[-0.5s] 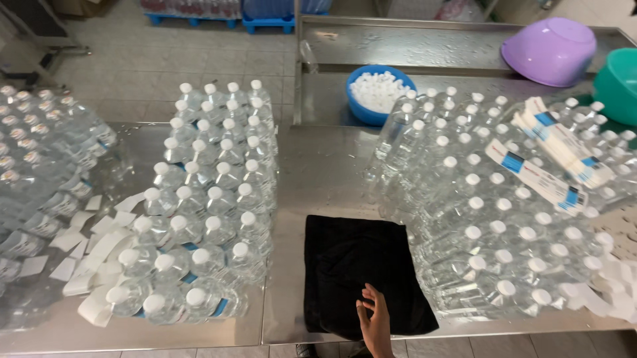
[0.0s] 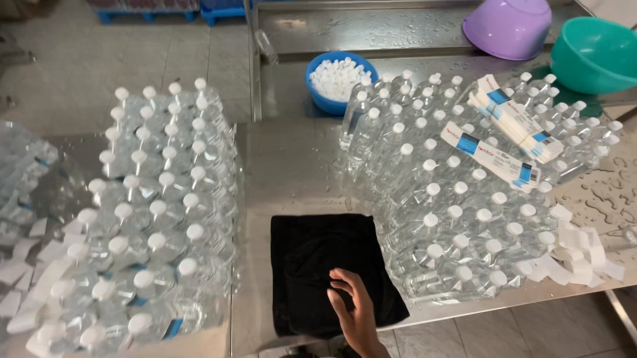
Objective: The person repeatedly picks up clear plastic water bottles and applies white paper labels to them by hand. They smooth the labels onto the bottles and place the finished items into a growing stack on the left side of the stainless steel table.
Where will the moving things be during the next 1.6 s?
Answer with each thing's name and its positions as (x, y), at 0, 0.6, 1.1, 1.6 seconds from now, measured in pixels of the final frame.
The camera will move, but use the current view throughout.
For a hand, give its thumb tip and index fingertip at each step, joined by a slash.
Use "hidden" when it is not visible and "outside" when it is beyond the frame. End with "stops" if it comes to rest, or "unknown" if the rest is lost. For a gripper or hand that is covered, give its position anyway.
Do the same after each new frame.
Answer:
clear water bottle with white cap: (420, 265) (412, 267) (404, 269) (396, 277)
right hand: (333, 301)/(336, 279) (494, 286)/(452, 244) (503, 193)/(497, 178) (487, 179)/(486, 171)

